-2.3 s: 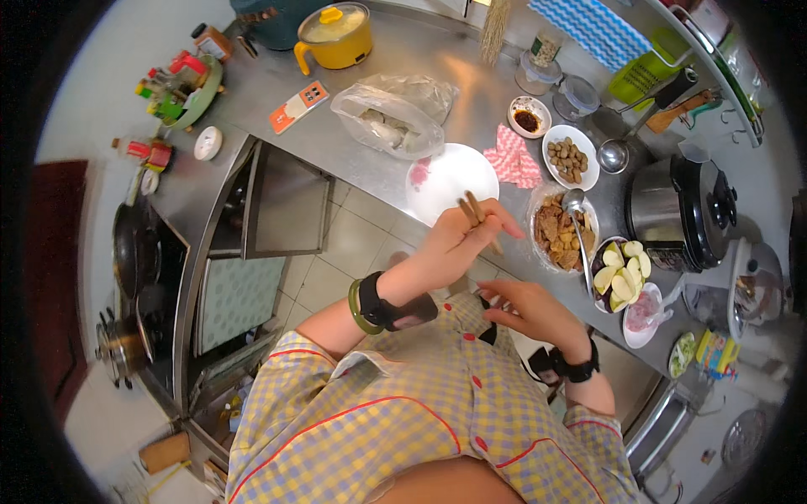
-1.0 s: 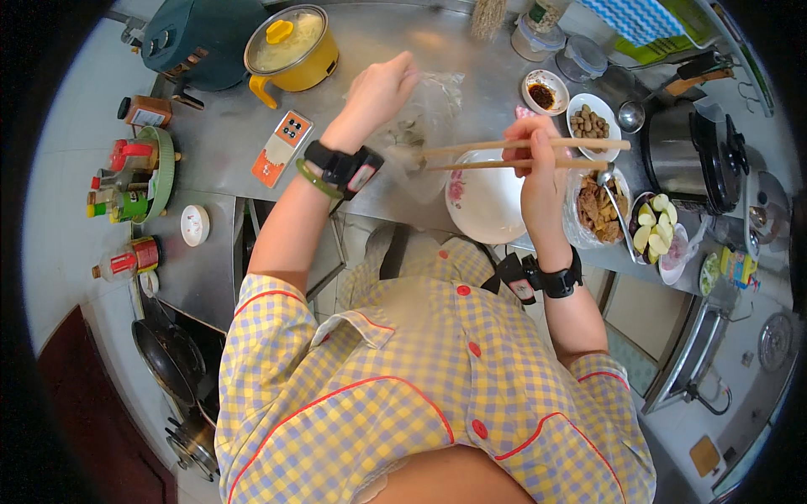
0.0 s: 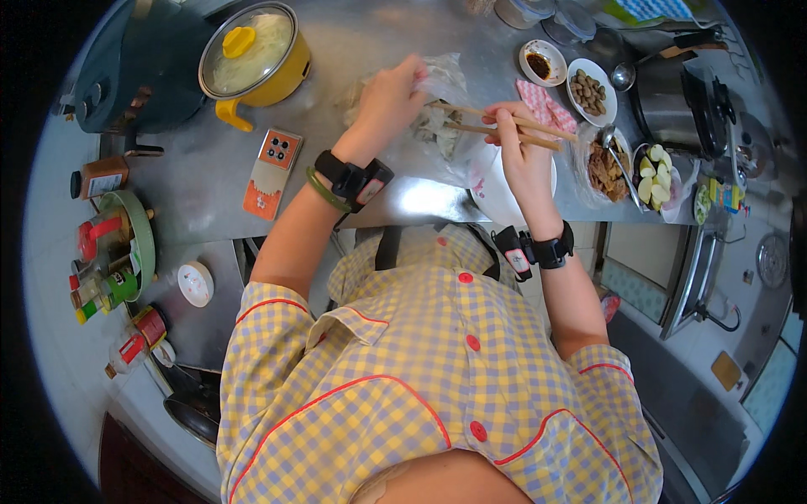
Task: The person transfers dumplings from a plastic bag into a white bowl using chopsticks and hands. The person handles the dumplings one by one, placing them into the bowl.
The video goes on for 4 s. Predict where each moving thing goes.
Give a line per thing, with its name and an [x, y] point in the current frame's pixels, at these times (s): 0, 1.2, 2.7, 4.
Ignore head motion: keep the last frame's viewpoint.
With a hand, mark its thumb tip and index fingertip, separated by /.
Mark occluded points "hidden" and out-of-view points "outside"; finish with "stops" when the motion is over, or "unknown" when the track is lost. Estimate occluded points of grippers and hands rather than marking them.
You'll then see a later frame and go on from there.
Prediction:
pair of wooden chopsticks: [504, 127] [551, 177] [587, 218] [517, 140]
clear plastic bag of dumplings: [422, 113] [435, 129] [439, 131] [441, 125]
pale dumpling: hidden [463, 158] [517, 173] hidden
left hand: [420, 86]/[417, 76] [425, 106]/[423, 89] [407, 150]/[384, 118] [410, 148]/[410, 112]
right hand: [502, 111]/[491, 118] [579, 164]/[559, 166] [616, 211]/[602, 206] [530, 131]/[516, 133]

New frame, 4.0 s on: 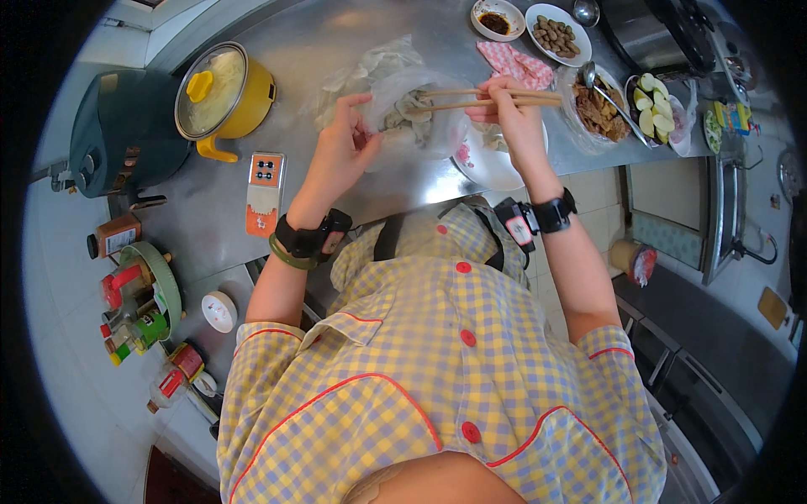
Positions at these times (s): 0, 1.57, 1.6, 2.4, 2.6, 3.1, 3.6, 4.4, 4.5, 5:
pair of wooden chopsticks: [485, 98] [588, 159] [587, 160] [515, 152] [506, 139] [514, 144] [593, 165] [494, 133] [512, 137] [589, 162]
clear plastic bag of dumplings: [397, 103] [406, 119] [408, 118] [396, 118] [397, 117] [401, 118] [403, 118] [400, 114] [400, 114] [410, 112]
pale dumpling: [416, 103] [499, 145] [499, 144] hidden hidden hidden [502, 143] stops
pale dumpling: hidden hidden hidden [432, 144] [434, 140] [435, 143] [490, 162] stops
pale dumpling: hidden hidden hidden hidden hidden hidden hidden [426, 127] [431, 128] [499, 124]
left hand: [378, 135]/[368, 101] [380, 147]/[371, 113] [381, 147]/[372, 113] [382, 151]/[377, 113] [375, 155]/[368, 113] [412, 122]/[391, 83] [400, 127]/[418, 106] [396, 126]/[427, 100] [397, 123]/[426, 97] [413, 108]/[439, 94]
right hand: [495, 85]/[483, 91] [622, 150]/[604, 149] [622, 152]/[604, 151] [506, 137]/[497, 145] [510, 127]/[502, 134] [524, 127]/[510, 138] [617, 159]/[601, 158] [493, 120]/[485, 129] [527, 123]/[512, 130] [625, 161]/[608, 157]

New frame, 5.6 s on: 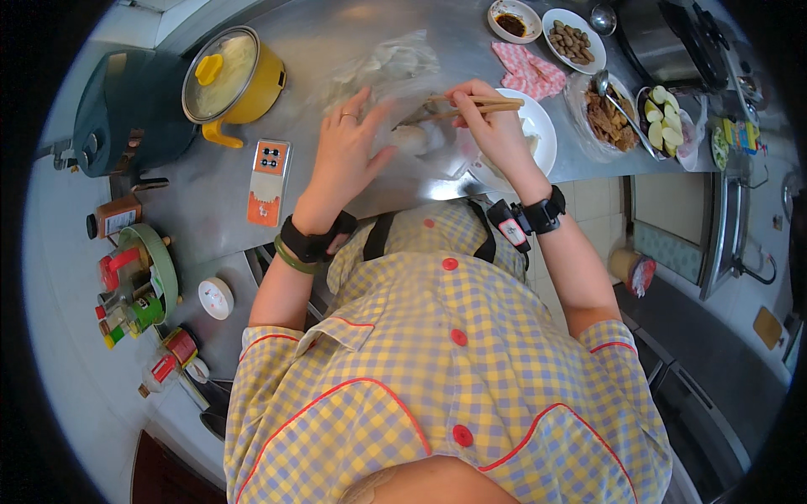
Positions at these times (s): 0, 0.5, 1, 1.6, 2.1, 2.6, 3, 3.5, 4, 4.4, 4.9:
pair of wooden chopsticks: [459, 110] [535, 132] [590, 165] [497, 140] [552, 156] [599, 147] [521, 114] [488, 116] [527, 135] [483, 122] [581, 169]
clear plastic bag of dumplings: [401, 108] [407, 114] [413, 118] [408, 119] [410, 120] [418, 121] [406, 103] [403, 103] [405, 98] [411, 105] [414, 106]
pale dumpling: [407, 135] [433, 122] [514, 164] [514, 164] [514, 164] [514, 164] hidden hidden hidden hidden hidden
pale dumpling: hidden hidden hidden [414, 138] [459, 145] [509, 138] hidden hidden hidden hidden hidden
pale dumpling: hidden hidden hidden hidden hidden hidden hidden hidden hidden [414, 118] [500, 138]
left hand: [383, 144]/[392, 103] [387, 121]/[388, 101] [403, 137]/[394, 108] [385, 143]/[398, 126] [375, 132]/[384, 111] [400, 124]/[405, 103] [364, 105]/[390, 69] [384, 110]/[411, 74] [379, 118]/[395, 80] [384, 117]/[391, 86] [371, 118]/[375, 86]
right hand: [459, 94]/[452, 98] [563, 117]/[543, 120] [625, 167]/[609, 163] [501, 127]/[492, 132] [593, 149]/[576, 149] [634, 152]/[617, 143] [521, 99]/[512, 103] [497, 107]/[487, 115] [551, 122]/[533, 129] [491, 109]/[480, 116] [629, 171]/[608, 167]

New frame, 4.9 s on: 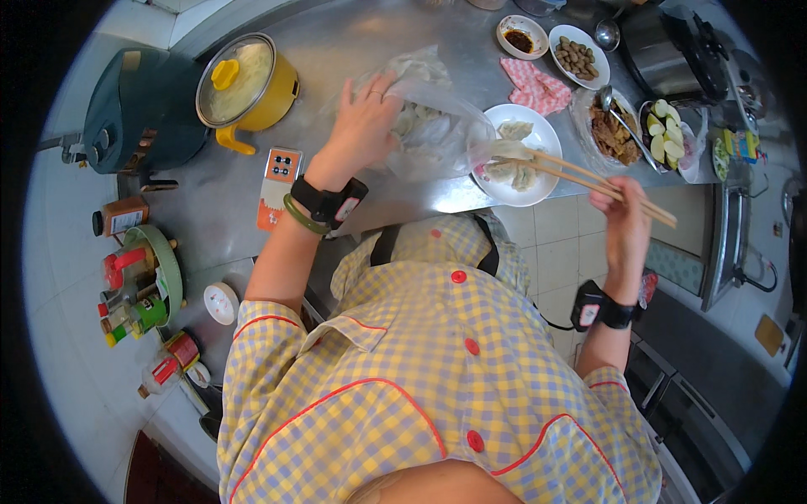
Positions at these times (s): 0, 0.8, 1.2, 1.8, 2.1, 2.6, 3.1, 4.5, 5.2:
pair of wooden chopsticks: [586, 183] [463, 113] [470, 108] [478, 121] [515, 131] [497, 137] [595, 173] [423, 129] [472, 123]
clear plastic bag of dumplings: [426, 120] [403, 114] [403, 115] [411, 121] [412, 118] [419, 121] [421, 124] [386, 122] [395, 124]
pale dumpling: hidden [403, 123] [403, 122] [399, 147] [428, 137] [431, 139] [530, 140] hidden hidden
pale dumpling: hidden hidden hidden hidden hidden hidden hidden [363, 139] [380, 152]
left hand: [384, 130]/[389, 98] [345, 135]/[370, 87] [348, 130]/[374, 82] [365, 127]/[384, 94] [377, 147]/[393, 109] [394, 131]/[407, 91] [401, 127]/[400, 94] [349, 148]/[345, 136] [353, 150]/[345, 131]
right hand: [632, 183]/[612, 181] [466, 95]/[455, 107] [480, 87]/[464, 97] [498, 95]/[483, 107] [540, 109]/[524, 119] [499, 122]/[488, 131] [632, 172]/[613, 169] [403, 125]/[403, 122] [478, 99]/[464, 114]

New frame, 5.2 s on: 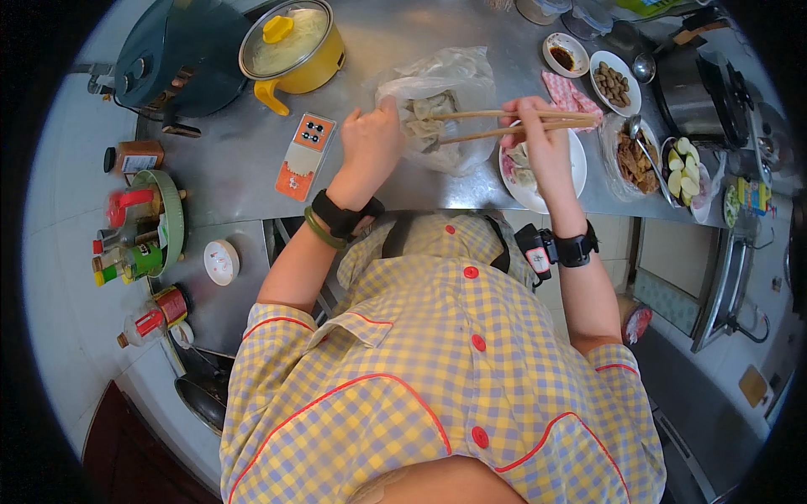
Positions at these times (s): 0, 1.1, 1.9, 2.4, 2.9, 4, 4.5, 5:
pair of wooden chopsticks: [514, 122] [578, 158] [506, 109] [530, 146] [544, 129] [561, 154] [542, 150] [615, 191]
clear plastic bag of dumplings: [436, 111] [445, 103] [458, 87] [466, 95] [464, 101] [461, 106] [461, 108] [471, 110]
pale dumpling: [425, 130] [530, 150] hidden hidden hidden hidden hidden hidden
pale dumpling: hidden hidden [470, 82] [476, 94] [476, 109] [479, 128] [482, 137] [556, 149]
left hand: [389, 129]/[387, 109] [419, 80]/[416, 51] [458, 57]/[453, 52] [447, 75]/[443, 71] [453, 92]/[453, 83] [452, 105]/[466, 87] [451, 115]/[462, 96] [456, 105]/[460, 91]
right hand: [525, 100]/[508, 112] [600, 148]/[580, 144] [495, 94]/[494, 87] [529, 144]/[525, 137] [556, 113]/[545, 119] [586, 146]/[569, 147] [566, 141]/[549, 143] [642, 194]/[627, 189]

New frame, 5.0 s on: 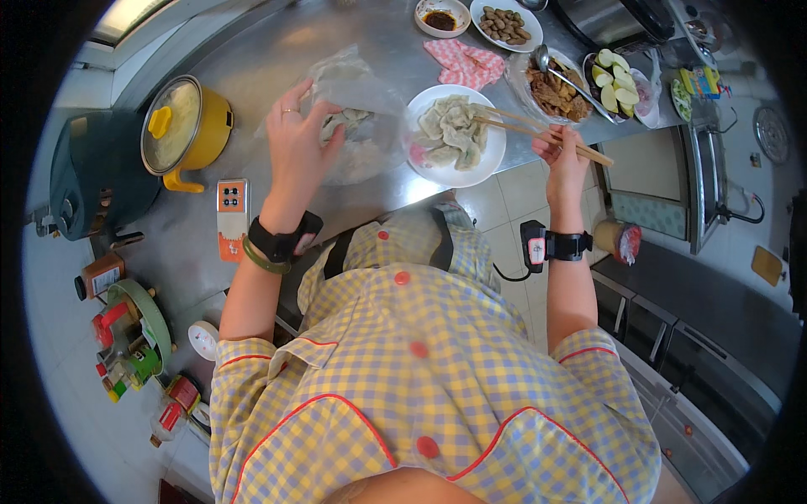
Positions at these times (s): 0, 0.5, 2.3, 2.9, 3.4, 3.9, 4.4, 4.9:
pair of wooden chopsticks: [542, 134] [483, 88] [392, 56] stops
clear plastic bag of dumplings: [349, 120] [341, 113] [327, 114] [326, 117] [332, 119] [340, 122] [337, 120] [338, 130]
clump of pale dumplings: hidden hidden [319, 100] [331, 113] [388, 116] [490, 126] [487, 120] [472, 133]
left hand: [335, 121]/[330, 108] [338, 124]/[293, 100] [302, 132]/[291, 97] [309, 134]/[296, 114] [330, 150]/[324, 126] [361, 130]/[361, 103] [370, 127]/[365, 101] [317, 120]/[303, 123]
right hand: [571, 126]/[554, 127] [484, 95]/[483, 89] [339, 103]/[325, 82] [350, 124]/[328, 94] [399, 94]/[369, 105] [500, 118]/[493, 113] [488, 133]/[490, 108] [484, 148]/[482, 123]

